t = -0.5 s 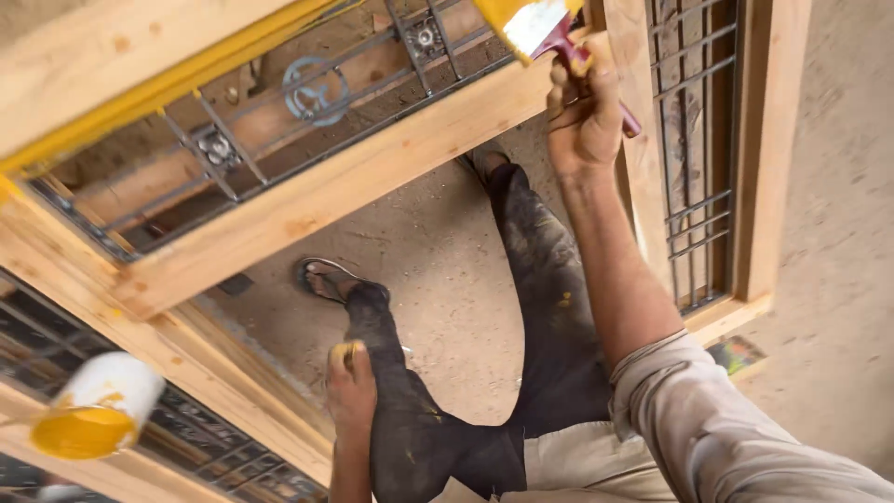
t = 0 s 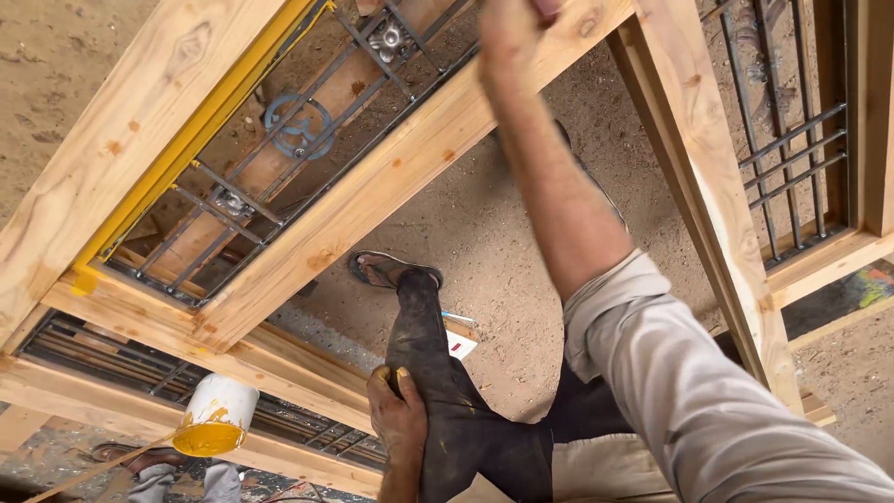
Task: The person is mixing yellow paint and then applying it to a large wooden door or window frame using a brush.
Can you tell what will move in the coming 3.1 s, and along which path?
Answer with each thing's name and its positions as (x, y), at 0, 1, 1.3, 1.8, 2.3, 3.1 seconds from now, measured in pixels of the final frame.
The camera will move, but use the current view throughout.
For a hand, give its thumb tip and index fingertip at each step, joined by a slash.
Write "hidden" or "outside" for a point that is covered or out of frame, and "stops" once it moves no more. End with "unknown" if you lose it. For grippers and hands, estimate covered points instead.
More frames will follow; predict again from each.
red-handled paintbrush: (545, 8) (371, 11) (536, 13) (523, 11) (510, 9) (312, 113)
left hand: (404, 368)/(384, 365) (412, 350)/(395, 345) (411, 348)/(392, 346) (415, 349)/(398, 349) (405, 365)/(388, 361) (410, 400)/(395, 392)
right hand: outside/(466, 3) (386, 25)/(382, 8) outside outside outside/(439, 8) (282, 112)/(292, 123)

